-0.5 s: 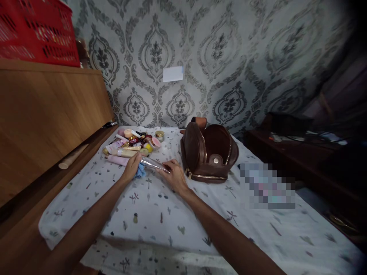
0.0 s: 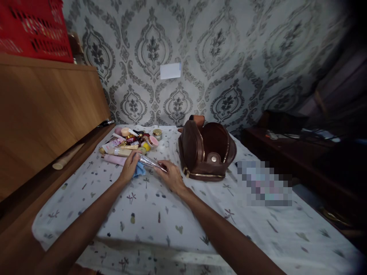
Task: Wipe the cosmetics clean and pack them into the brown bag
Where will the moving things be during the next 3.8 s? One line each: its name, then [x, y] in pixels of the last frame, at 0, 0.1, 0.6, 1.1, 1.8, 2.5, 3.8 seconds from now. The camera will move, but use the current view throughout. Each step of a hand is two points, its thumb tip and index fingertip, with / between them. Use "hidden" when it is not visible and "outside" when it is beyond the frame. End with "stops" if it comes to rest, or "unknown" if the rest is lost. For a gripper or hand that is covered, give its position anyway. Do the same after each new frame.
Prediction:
shiny rose-gold cosmetic tube: [152, 163] [152, 164] [150, 167] [151, 174] [145, 171] [147, 160] [159, 167]
light blue cloth: [139, 169] [139, 169] [138, 171] [136, 171] [135, 170] [140, 164] [154, 176]
left hand: [139, 153]/[142, 154] [138, 153]/[142, 156] [136, 153]/[140, 156] [134, 153]/[138, 159] [133, 151]/[136, 154] [153, 160]/[151, 157] [160, 161]/[157, 165]
right hand: [155, 167]/[155, 163] [154, 167]/[155, 164] [153, 167]/[159, 179] [152, 163]/[149, 177] [145, 181]/[148, 181] [154, 165]/[157, 154] [161, 167]/[162, 164]

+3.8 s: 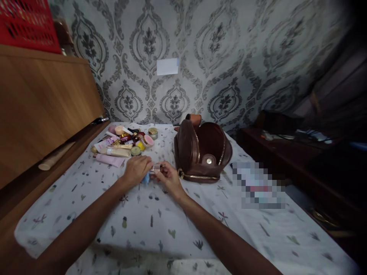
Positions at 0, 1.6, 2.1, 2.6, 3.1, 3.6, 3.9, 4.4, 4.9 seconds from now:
shiny rose-gold cosmetic tube: [153, 168] [147, 160] [153, 149] [157, 148] [160, 151] [155, 153] [157, 154] [161, 158] [156, 159]
light blue cloth: [147, 178] [141, 166] [153, 173] [148, 171] [149, 176] [148, 186] [148, 181] [149, 178] [149, 174]
left hand: [153, 162]/[151, 166] [132, 146]/[140, 148] [161, 166]/[162, 162] [156, 161]/[150, 170] [155, 163]/[151, 165] [157, 164]/[154, 167] [154, 160]/[151, 163] [157, 163]/[151, 170] [159, 164]/[155, 169]
right hand: [154, 170]/[156, 166] [160, 165]/[163, 168] [161, 163]/[158, 170] [151, 166]/[155, 179] [150, 174]/[154, 167] [147, 177]/[150, 168] [149, 173]/[153, 162] [149, 175]/[152, 168] [152, 183]/[150, 167]

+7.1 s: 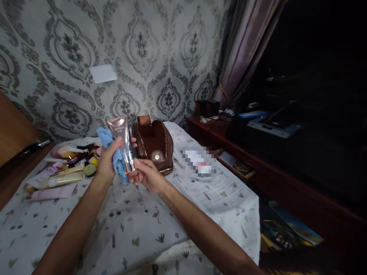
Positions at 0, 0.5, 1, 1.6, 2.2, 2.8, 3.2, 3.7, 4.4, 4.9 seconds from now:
shiny rose-gold cosmetic tube: [123, 141] [122, 142] [134, 140] [158, 139] hidden hidden hidden hidden hidden hidden
light blue cloth: [115, 157] [117, 158] [122, 149] [135, 141] [131, 141] [124, 151] [102, 157] [100, 155] [97, 153] [108, 165]
left hand: [121, 137]/[126, 139] [122, 137]/[128, 140] [130, 139]/[125, 151] [141, 134]/[135, 142] [136, 136]/[133, 143] [124, 143]/[126, 134] [97, 144]/[93, 146] unknown
right hand: [133, 160]/[127, 170] [138, 156]/[139, 147] [134, 159]/[140, 146] [157, 144]/[156, 153] [148, 146]/[149, 145] [145, 153]/[144, 150] [122, 174]/[114, 174] [122, 189]/[115, 189] stops

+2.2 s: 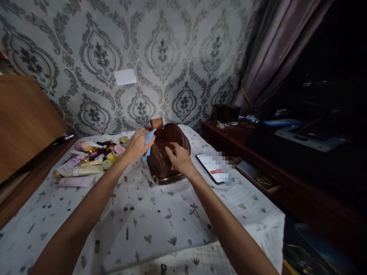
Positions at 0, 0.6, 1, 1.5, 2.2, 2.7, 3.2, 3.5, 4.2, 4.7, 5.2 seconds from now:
light blue cloth: [149, 141] [141, 150] [118, 154] [117, 152] [115, 149] [124, 162] [131, 170] [127, 171] [126, 168] [113, 171] [126, 171]
dark red bottle with metallic cap: hidden hidden hidden hidden hidden [125, 150] [132, 161] [131, 163] [132, 164] [131, 164] [131, 178]
left hand: [154, 136]/[150, 143] [141, 142]/[143, 134] [114, 141]/[111, 143] unknown
right hand: [164, 147]/[165, 146] [162, 153]/[161, 150] [140, 171]/[132, 171] [137, 185]/[130, 185] [136, 186]/[130, 186] [137, 187]/[130, 186] [139, 183]/[132, 176] [132, 177]/[129, 163] [133, 174]/[130, 161] [130, 169]/[131, 159] [122, 183]/[125, 172]

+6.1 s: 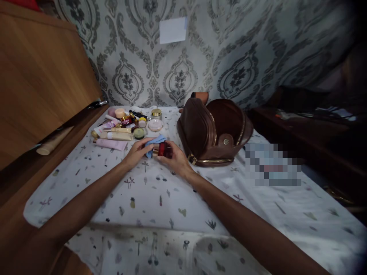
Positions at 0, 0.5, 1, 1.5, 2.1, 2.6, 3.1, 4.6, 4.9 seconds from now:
dark red bottle with metallic cap: [162, 150] [161, 150] [163, 149] [163, 149] [168, 147] [169, 146] [167, 144] [163, 151] [162, 152]
left hand: [154, 145]/[157, 140] [153, 147]/[156, 145] [152, 148]/[156, 145] [153, 147]/[156, 143] [155, 150]/[158, 149] [154, 152]/[158, 151] [152, 150]/[155, 151] [154, 147]/[155, 142] [156, 150]/[156, 142]
right hand: [157, 157]/[161, 142] [157, 155]/[161, 140] [159, 152]/[164, 138] [161, 157]/[163, 138] [161, 153]/[167, 139] [163, 153]/[168, 138] [164, 146]/[165, 140] stops

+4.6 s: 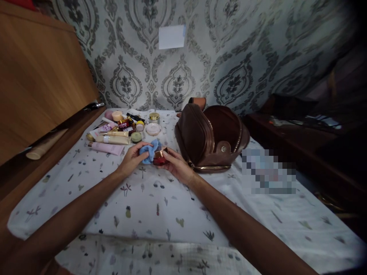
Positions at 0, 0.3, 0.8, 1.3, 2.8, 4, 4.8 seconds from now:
light blue cloth: [149, 151] [150, 149] [151, 150] [146, 153] [144, 156] [143, 155] [146, 153]
left hand: [151, 153]/[152, 147] [154, 156]/[154, 147] [157, 160]/[155, 148] [145, 149]/[146, 150] [151, 158]/[150, 155] [149, 153]/[151, 151] [149, 154]/[153, 151]
right hand: [162, 152]/[159, 151] [162, 151]/[163, 151] [161, 149]/[157, 152] [165, 147]/[161, 149] [159, 159]/[156, 146] stops

